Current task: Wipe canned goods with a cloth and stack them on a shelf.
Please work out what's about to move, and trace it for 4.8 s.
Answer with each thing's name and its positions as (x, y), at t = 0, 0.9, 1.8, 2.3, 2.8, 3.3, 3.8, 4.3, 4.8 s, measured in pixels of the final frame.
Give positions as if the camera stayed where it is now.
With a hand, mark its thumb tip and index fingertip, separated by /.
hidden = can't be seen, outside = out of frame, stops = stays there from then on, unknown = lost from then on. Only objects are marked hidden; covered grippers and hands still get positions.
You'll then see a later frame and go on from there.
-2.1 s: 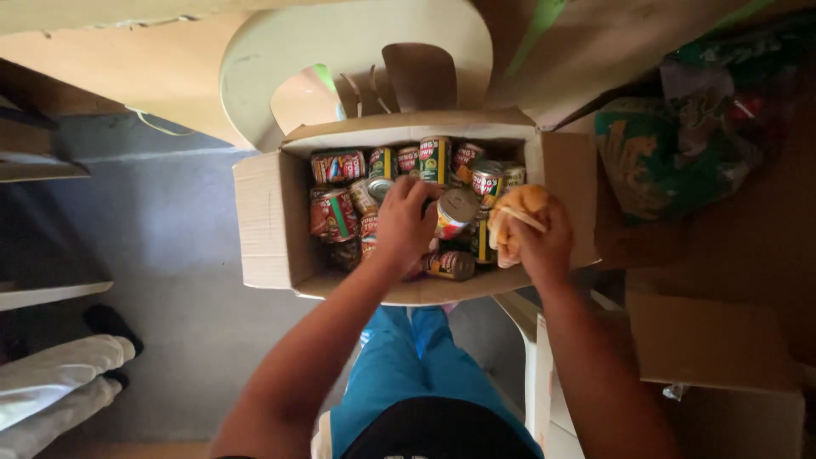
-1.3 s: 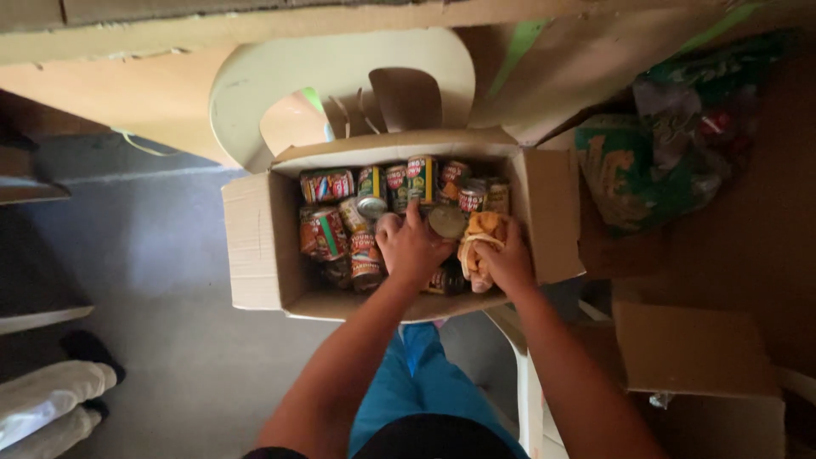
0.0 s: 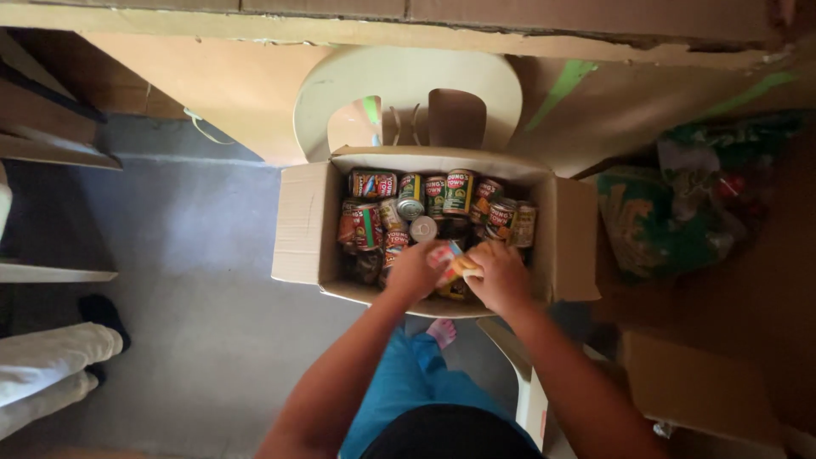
orange cloth: (469, 264) (427, 241) (445, 236) (455, 229) (468, 232) (465, 248) (475, 227) (520, 202) (475, 236)
green Fresca tuna can: hidden hidden (384, 230) (425, 225) hidden hidden hidden (453, 193) (432, 178)
red Lucky 7 can with blue band: (444, 261) (443, 285) stops
left hand: (447, 261)/(436, 239) (381, 238)/(371, 213) (381, 249)/(370, 214) (430, 252)/(431, 202) (466, 255)/(462, 215) (477, 266)/(466, 225) (431, 192)/(467, 189) (442, 166)/(484, 166) (465, 175)/(432, 135)
right hand: (469, 276)/(467, 258) (438, 261)/(406, 224) (444, 249)/(440, 226) (455, 250)/(455, 229) (479, 266)/(466, 240) (479, 280)/(462, 249) (464, 243)/(469, 215) (490, 222)/(518, 190) (489, 182)/(482, 152)

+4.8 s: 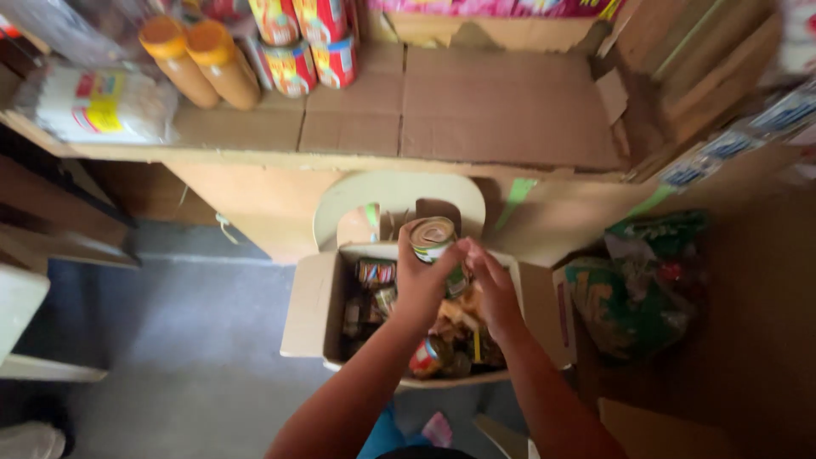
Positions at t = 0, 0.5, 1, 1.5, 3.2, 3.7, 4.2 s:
green Fresca tuna can: (436, 249) (634, 25) hidden outside hidden hidden hidden
left hand: (457, 246)/(435, 223) (637, 88)/outside unknown
right hand: (475, 261)/(469, 242) (557, 116)/(625, 17) unknown

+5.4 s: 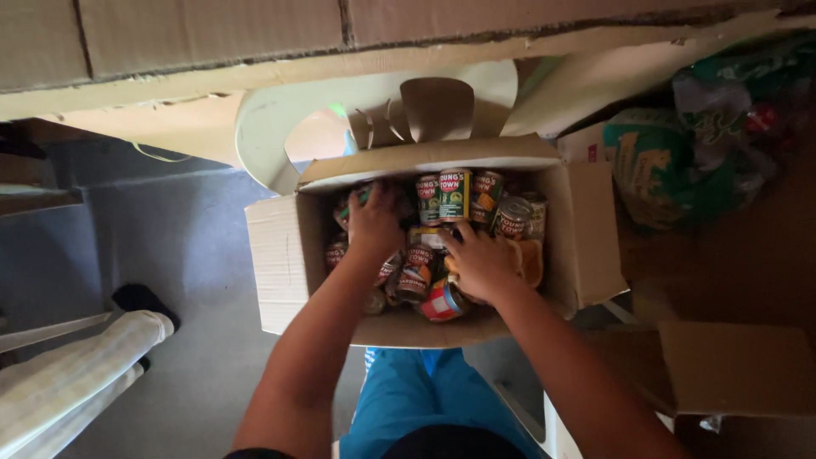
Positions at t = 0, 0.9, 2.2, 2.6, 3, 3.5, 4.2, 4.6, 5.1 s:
orange cloth: (520, 261) (511, 254) (552, 254) (526, 254) (500, 236) (510, 251) (544, 293) outside outside
red Lucky 7 can with blue band: (442, 301) (442, 301) (428, 261) (398, 293) (403, 290) (410, 286) (468, 325) (431, 339) (317, 385)
left hand: (398, 236)/(400, 214) (386, 264)/(381, 257) (435, 295)/(440, 274) (403, 305)/(393, 281) (472, 269)/(469, 238) (415, 302)/(401, 261) (515, 367)/(464, 262) (513, 377)/(346, 251) (460, 389)/(221, 102)
right hand: (461, 280)/(440, 235) (514, 258)/(508, 237) (550, 253)/(557, 226) (528, 256)/(522, 237) (495, 252)/(514, 218) (509, 248)/(515, 229) (536, 296)/(520, 288) (504, 436)/(471, 415) (438, 454)/(399, 444)

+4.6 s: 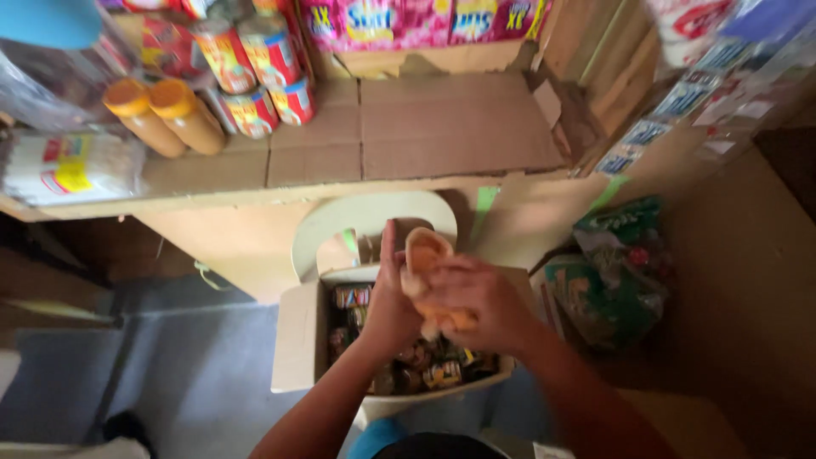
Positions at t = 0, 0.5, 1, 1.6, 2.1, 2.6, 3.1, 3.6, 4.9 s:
orange cloth: (433, 280) (398, 252) (414, 223) (384, 236) (419, 248) (447, 280) (413, 348) (413, 348) hidden
red Lucky 7 can with blue band: (411, 285) (374, 238) (353, 214) (362, 234) (385, 248) (404, 267) (389, 248) (443, 65) outside
left hand: (447, 300)/(381, 224) (419, 281)/(360, 181) (384, 246)/(337, 169) (379, 249)/(335, 190) (405, 263)/(409, 240) (430, 282)/(386, 238) (368, 243)/(366, 211) (406, 120)/outside outside
right hand: (441, 316)/(422, 286) (409, 289)/(395, 273) (423, 235)/(415, 220) (416, 236)/(397, 213) (420, 245)/(423, 245) (449, 268)/(428, 267) (436, 250)/(427, 210) (468, 128)/(439, 20) outside

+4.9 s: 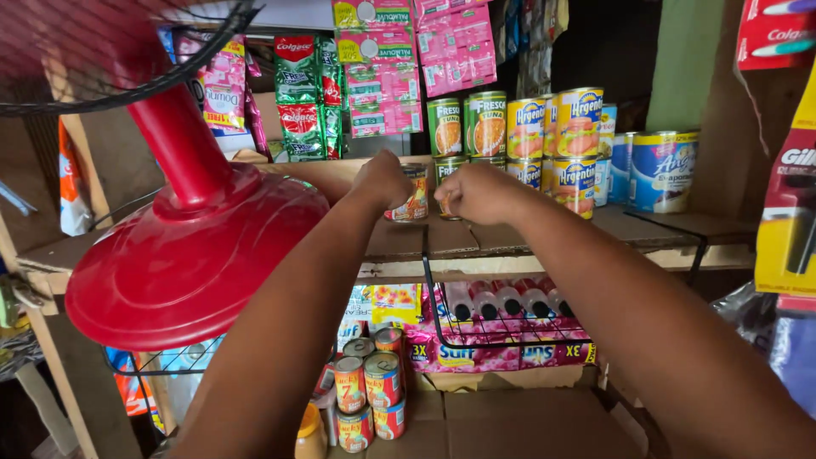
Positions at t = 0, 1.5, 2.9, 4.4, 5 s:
red Lucky 7 can with blue band: (408, 193) (416, 201) (413, 241) hidden hidden
stack of two slim red-orange Lucky 7 cans: (352, 405) (352, 405) hidden (366, 396) (380, 411)
stack of two wide red Lucky 7 cans with blue bands: (385, 397) (385, 397) hidden (399, 383) (416, 396)
left hand: (407, 184)/(390, 165) (407, 190)/(397, 173) (445, 337)/(447, 318) (382, 427)/(348, 407) (406, 424)/(361, 404)
right hand: (450, 204)/(440, 192) (458, 218)/(430, 207) (459, 320)/(464, 319) (392, 404)/(408, 370) (403, 419)/(414, 379)

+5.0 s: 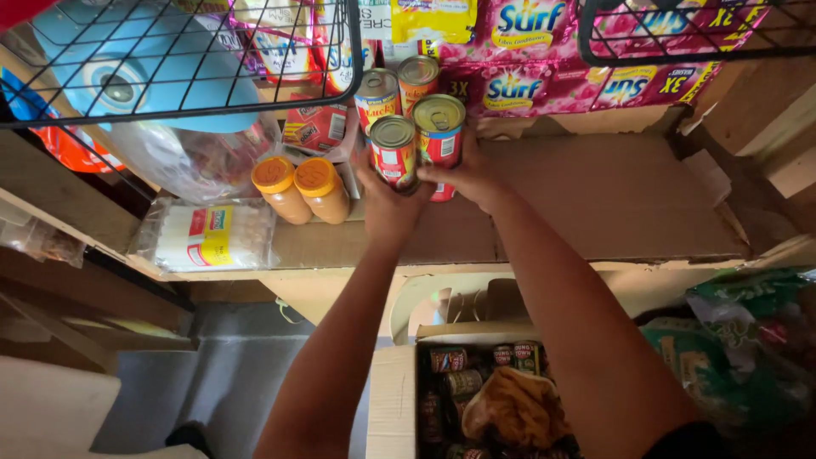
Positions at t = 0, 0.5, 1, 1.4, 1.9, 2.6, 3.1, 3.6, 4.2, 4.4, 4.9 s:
stack of two slim red-orange Lucky 7 cans: (395, 162) (457, 239) (504, 401) (484, 421) (489, 419) (482, 393) stops
stack of two wide red Lucky 7 cans with blue bands: (440, 147) (496, 217) (543, 394) (520, 417) (510, 412) (503, 381) stops
stack of two wide red Lucky 7 cans with blue bands: (377, 99) (377, 99) (377, 99) (377, 99) (377, 99) (377, 99) (386, 99) (392, 109) (397, 119) (401, 127) (411, 135)
stack of two slim red-orange Lucky 7 cans: (418, 83) (418, 83) (418, 83) (418, 83) (418, 83) (418, 83) (418, 83) (432, 95) (448, 122) (450, 118) (455, 120)
left hand: (429, 178)/(369, 152) (476, 248)/(442, 221) (515, 403)/(488, 370) (501, 413)/(475, 410) (493, 410)/(466, 406) (525, 327)/(520, 309) (403, 145)/(354, 120) (416, 146)/(367, 131) (403, 132)/(369, 123) (407, 121)/(356, 118) (414, 120)/(393, 123)
right hand: (423, 173)/(439, 126) (475, 235)/(487, 209) (525, 392)/(528, 370) (505, 403)/(503, 400) (527, 406)/(524, 395) (527, 335)/(526, 321) (439, 153)/(461, 108) (420, 127)/(435, 97) (432, 141)/(436, 120) (435, 141)/(436, 122) (430, 137)/(435, 108)

